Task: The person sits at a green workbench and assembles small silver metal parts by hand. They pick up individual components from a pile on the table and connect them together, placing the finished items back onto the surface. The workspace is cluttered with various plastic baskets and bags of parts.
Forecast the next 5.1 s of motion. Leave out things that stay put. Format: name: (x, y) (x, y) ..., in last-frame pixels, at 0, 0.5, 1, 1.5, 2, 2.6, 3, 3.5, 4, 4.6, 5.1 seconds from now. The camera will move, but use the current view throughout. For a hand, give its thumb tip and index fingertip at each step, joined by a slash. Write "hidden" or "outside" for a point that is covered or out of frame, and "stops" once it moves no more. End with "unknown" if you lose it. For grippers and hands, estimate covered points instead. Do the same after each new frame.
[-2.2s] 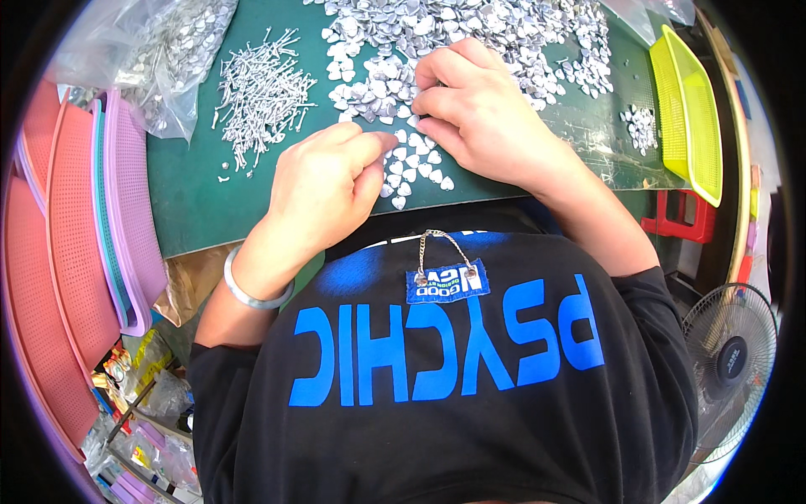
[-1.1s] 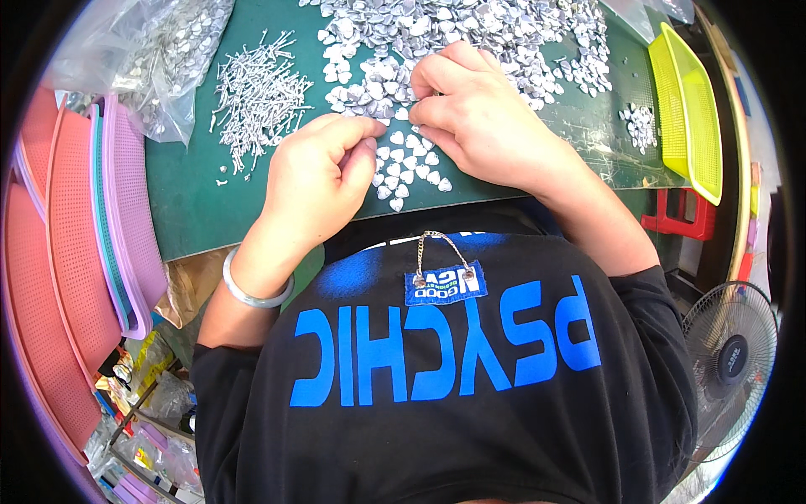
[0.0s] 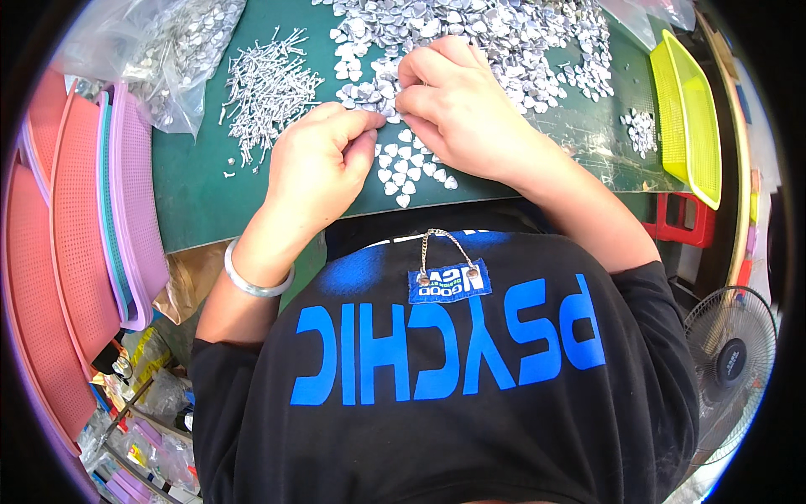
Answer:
left hand: (368, 135)/(378, 123) (363, 129)/(370, 117) (348, 138)/(356, 126) (352, 139)/(358, 125) (367, 140)/(360, 133) (365, 150)/(368, 138) (349, 148)/(355, 137) (341, 157)/(349, 145) (347, 126)/(342, 115) (337, 147)/(343, 141) (341, 146)/(350, 133)
right hand: (412, 118)/(409, 112) (403, 125)/(404, 112) (400, 123)/(403, 115) (397, 132)/(394, 121) (389, 135)/(389, 127) (396, 135)/(396, 129) (406, 120)/(403, 117) (423, 134)/(403, 131) (394, 117)/(385, 109) stops

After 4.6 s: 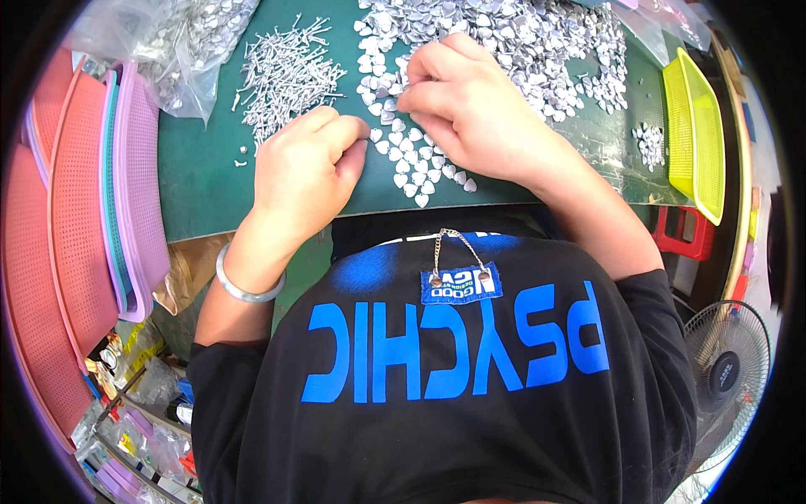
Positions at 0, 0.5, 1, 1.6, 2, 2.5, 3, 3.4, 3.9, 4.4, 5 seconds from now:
left hand: (355, 141)/(363, 135) (360, 140)/(370, 128) (379, 133)/(375, 121) (368, 130)/(361, 125) (378, 130)/(372, 122) (366, 120)/(363, 114) (333, 139)/(338, 134) (314, 104)/(367, 113) (356, 108)/(355, 92) (349, 114)/(344, 105) (334, 140)/(338, 133)
right hand: (418, 116)/(408, 109) (413, 114)/(405, 106) (407, 122)/(400, 114) (412, 119)/(402, 115) (417, 111)/(412, 111) (413, 105)/(409, 105) (419, 120)/(413, 115) (381, 122)/(367, 115) (412, 108)/(388, 100) (394, 99)/(379, 94) (396, 104)/(379, 99)

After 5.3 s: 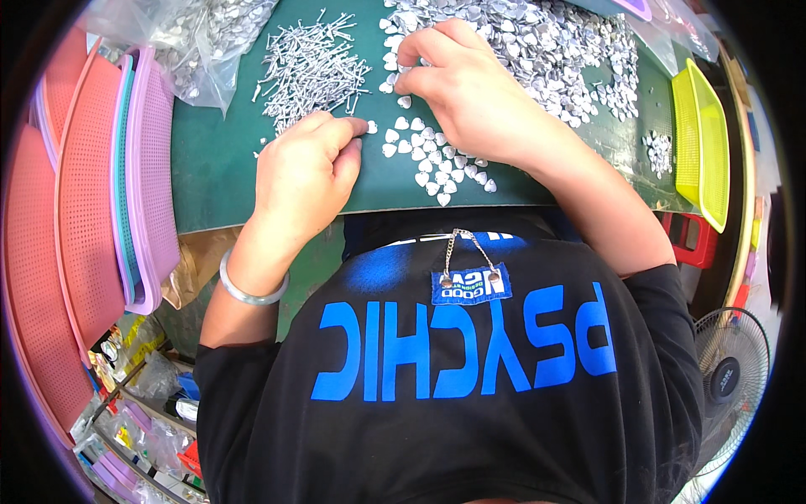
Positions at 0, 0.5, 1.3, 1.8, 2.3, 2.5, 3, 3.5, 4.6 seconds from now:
left hand: (350, 141)/(361, 128) (363, 141)/(374, 129) (371, 108)/(373, 95) (363, 117)/(364, 101) (383, 106)/(386, 94) (369, 117)/(379, 105) (371, 113)/(387, 97) (415, 116)/(409, 107) (394, 121)/(406, 112)
right hand: (430, 98)/(404, 88) (462, 103)/(436, 94) (426, 94)/(409, 88) (410, 86)/(405, 80) (437, 95)/(416, 87) (452, 101)/(423, 90) (449, 112)/(433, 102) (435, 103)/(431, 97) (445, 111)/(432, 101)

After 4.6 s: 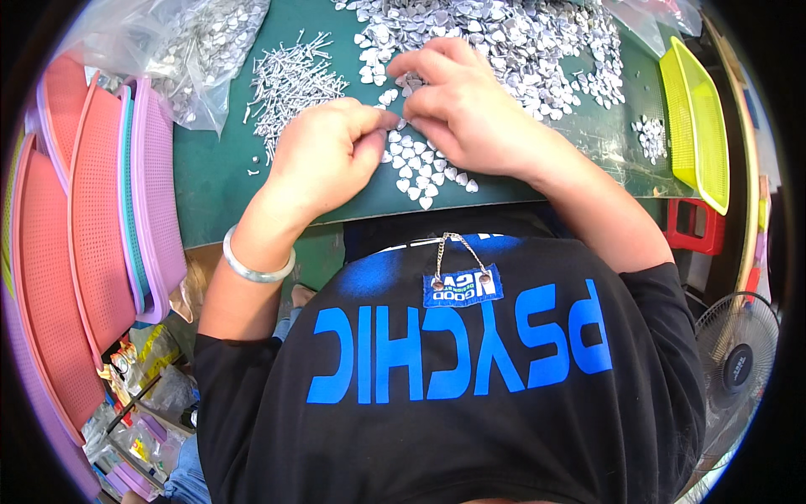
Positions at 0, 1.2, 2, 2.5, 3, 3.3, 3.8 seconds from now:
left hand: (375, 131)/(386, 121) (386, 98)/(380, 85) (359, 94)/(357, 95) (345, 105)/(353, 96) (351, 115)/(361, 104) (346, 123)/(359, 108) (345, 123)/(359, 110)
right hand: (423, 117)/(410, 108) (419, 89)/(400, 82) (414, 95)/(396, 86) (397, 99)/(384, 89) (394, 94)/(389, 85) (386, 92)/(384, 85) (420, 92)/(389, 86)

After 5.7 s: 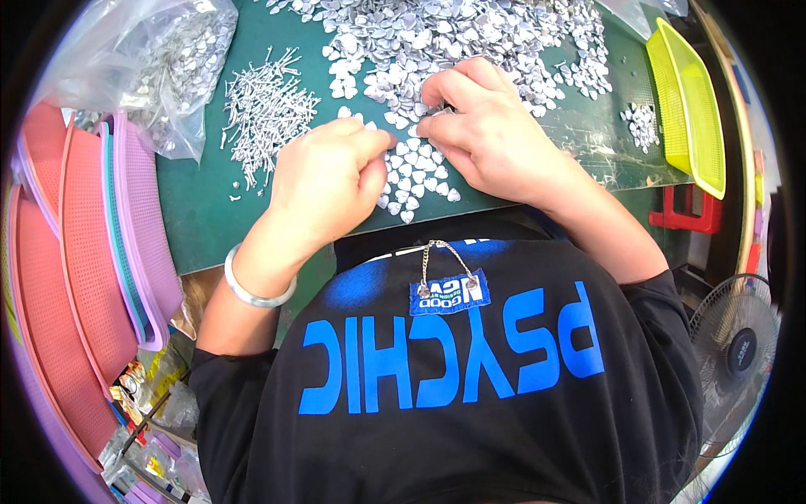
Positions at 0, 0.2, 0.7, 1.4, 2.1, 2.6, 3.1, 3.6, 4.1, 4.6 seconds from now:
bunch of silver metal hearts: (413, 174) (413, 174) (413, 174) (413, 174) (413, 174) (413, 174) (413, 174) (413, 174) (413, 174) (366, 187)
left hand: (375, 156)/(389, 143) (369, 137)/(382, 122) (351, 121)/(355, 112) (382, 131)/(386, 124) (370, 124)/(379, 108) (321, 55)/(346, 28) outside (360, 263)/(380, 280) (371, 176)/(429, 175) (353, 175)/(426, 174)
right hand: (440, 140)/(433, 135) (437, 128)/(427, 124) (430, 120)/(417, 117) (441, 127)/(437, 126) (446, 124)/(430, 116) (460, 119)/(452, 110) (499, 135)/(485, 122) (482, 179)/(462, 158) (447, 202)/(428, 164) (382, 188)/(357, 148)

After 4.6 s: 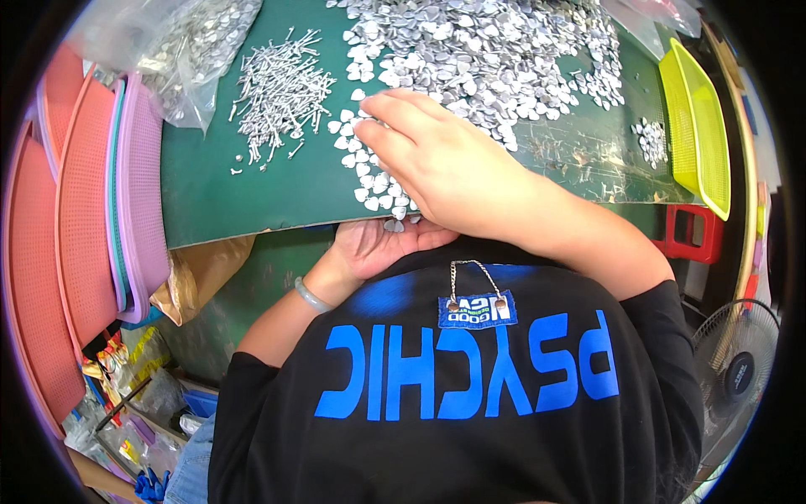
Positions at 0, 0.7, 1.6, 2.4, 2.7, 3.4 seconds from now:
bunch of silver metal hearts: (374, 168) (362, 189) (382, 203) (373, 196) (381, 207) (395, 226)
left hand: (361, 165)/(435, 172) (376, 170)/(435, 172) (369, 175)/(429, 177) (373, 188)/(428, 174) (366, 176)/(408, 162) (378, 170)/(420, 169)
right hand: (390, 176)/(369, 131) (353, 205)/(338, 150) (383, 227)/(366, 184) (386, 227)/(358, 195) (391, 238)/(365, 219) (370, 216)/(341, 218)

